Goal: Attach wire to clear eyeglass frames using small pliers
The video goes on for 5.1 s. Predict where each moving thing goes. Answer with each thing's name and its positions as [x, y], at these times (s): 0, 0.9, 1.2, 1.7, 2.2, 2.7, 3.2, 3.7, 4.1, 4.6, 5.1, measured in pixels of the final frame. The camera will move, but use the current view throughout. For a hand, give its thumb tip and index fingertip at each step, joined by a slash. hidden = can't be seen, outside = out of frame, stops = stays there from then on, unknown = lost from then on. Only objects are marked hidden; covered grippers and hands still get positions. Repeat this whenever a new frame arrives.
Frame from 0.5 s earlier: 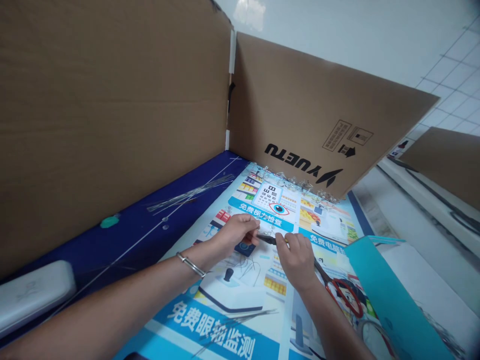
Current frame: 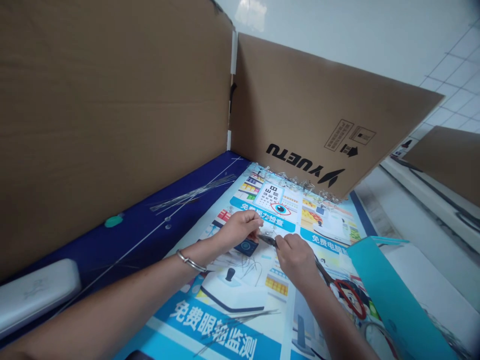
left hand: [264, 221]/[262, 227] [265, 227]/[264, 235] [266, 228]/[265, 236] [262, 222]/[262, 230] [258, 220]/[256, 226] [259, 220]/[258, 225] [262, 228]/[260, 233] [263, 230]/[259, 236] stops
right hand: [280, 246]/[277, 240] [276, 255]/[275, 259] [276, 257]/[272, 258] [276, 249]/[274, 250] [277, 248]/[274, 239] [273, 249]/[271, 240] [280, 246]/[276, 237] stops

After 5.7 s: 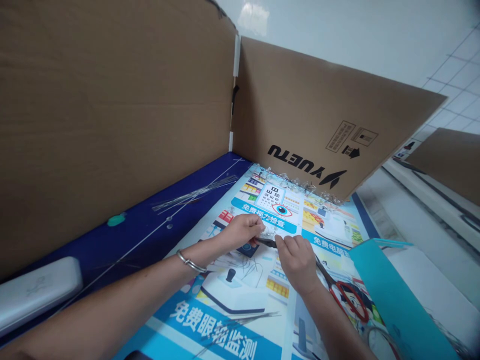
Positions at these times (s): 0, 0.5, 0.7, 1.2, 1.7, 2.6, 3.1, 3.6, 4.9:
small pliers with yellow and black handles: [271, 243] [272, 244] [272, 244] [274, 249] [275, 244] [290, 237] [290, 236] [295, 235] outside
clear eyeglass frame with wire: [264, 231] [265, 232] [266, 231] [267, 235] [264, 225] [277, 245] [277, 247] [271, 234] hidden
left hand: [266, 226]/[262, 232] [265, 227]/[264, 233] [266, 228]/[265, 232] [264, 234]/[266, 235] [261, 220]/[261, 224] [276, 242]/[275, 244] [274, 247]/[275, 247] [266, 231]/[266, 235] [297, 275]/[295, 285]
right hand: [282, 246]/[276, 237] [279, 248]/[275, 239] [278, 251]/[273, 241] [276, 252]/[271, 252] [277, 249]/[274, 242] [284, 242]/[282, 245] [284, 243]/[283, 246] [295, 244]/[295, 250] outside

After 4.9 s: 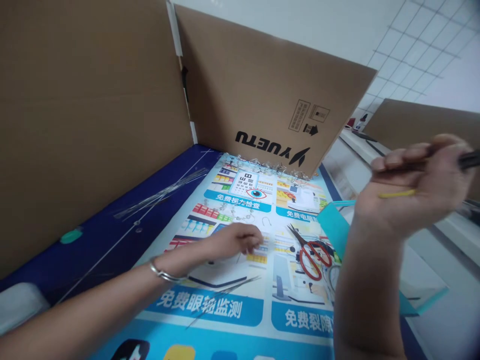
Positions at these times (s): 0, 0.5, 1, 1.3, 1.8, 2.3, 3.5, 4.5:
small pliers with yellow and black handles: [454, 164] outside outside outside outside [306, 199] [242, 236] [245, 235]
left hand: [261, 240]/[262, 248] [346, 286]/[367, 295] [313, 347]/[321, 341] outside/[356, 331] outside unknown

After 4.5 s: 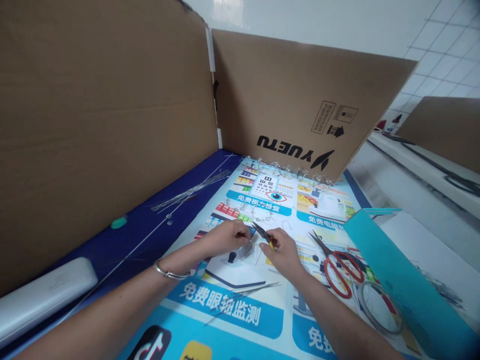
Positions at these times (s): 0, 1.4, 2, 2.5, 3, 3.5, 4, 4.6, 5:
small pliers with yellow and black handles: [266, 236] [280, 231] [279, 226] [273, 228] [271, 230] [270, 231] [269, 230] [270, 233] [272, 236]
clear eyeglass frame with wire: [251, 240] [269, 236] [266, 218] [257, 217] stops
left hand: [246, 239]/[251, 242] [271, 231]/[269, 234] [265, 215]/[265, 221] [256, 209]/[255, 213] [258, 210]/[256, 216] [257, 211]/[256, 216] [256, 209]/[255, 214] [258, 209]/[258, 215] [258, 210]/[259, 217]
right hand: [264, 244]/[264, 236] [274, 239]/[273, 240] [273, 233]/[273, 233] [279, 232]/[277, 225] [279, 233]/[276, 225] [278, 233]/[275, 225] [277, 233]/[274, 226] [272, 239]/[271, 232] [271, 242]/[270, 246]

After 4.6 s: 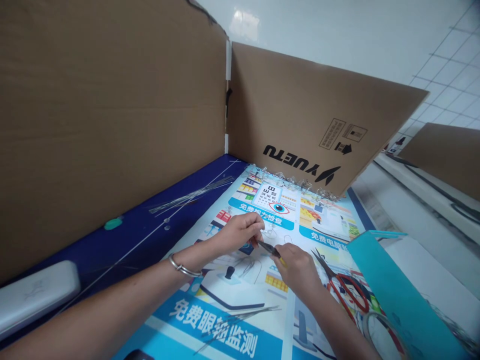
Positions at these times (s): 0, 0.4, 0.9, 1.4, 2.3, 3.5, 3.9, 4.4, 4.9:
left hand: [265, 225]/[264, 232] [265, 227]/[264, 234] [266, 228]/[265, 235] [263, 226]/[262, 233] [262, 233]/[257, 241] stops
right hand: [275, 257]/[275, 250] [274, 261]/[273, 265] [274, 264]/[271, 265] [277, 258]/[274, 255] [283, 255]/[277, 246] stops

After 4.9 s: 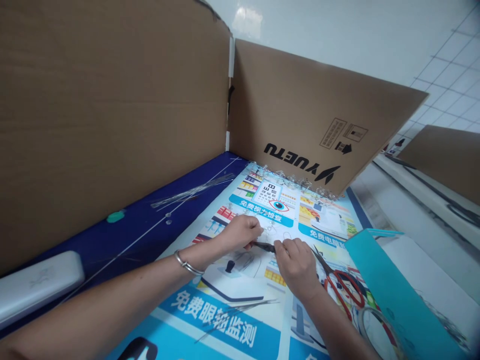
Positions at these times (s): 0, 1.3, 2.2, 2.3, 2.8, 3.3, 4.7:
small pliers with yellow and black handles: [270, 248] [271, 253] [273, 253] [270, 254] [317, 232] [312, 234] [303, 233]
clear eyeglass frame with wire: [262, 235] [265, 232] [265, 230] [261, 223] [276, 239] [275, 242] [271, 248]
left hand: [264, 230]/[258, 237] [265, 228]/[263, 237] [264, 223]/[262, 231] [260, 216]/[259, 224] [270, 238]/[267, 243] [272, 240]/[271, 240] [262, 258]/[260, 258]
right hand: [281, 250]/[276, 243] [269, 260]/[270, 267] [269, 261]/[268, 263] [271, 258]/[271, 255] [311, 234]/[307, 236] [307, 236]/[304, 236] [298, 236]/[296, 236]

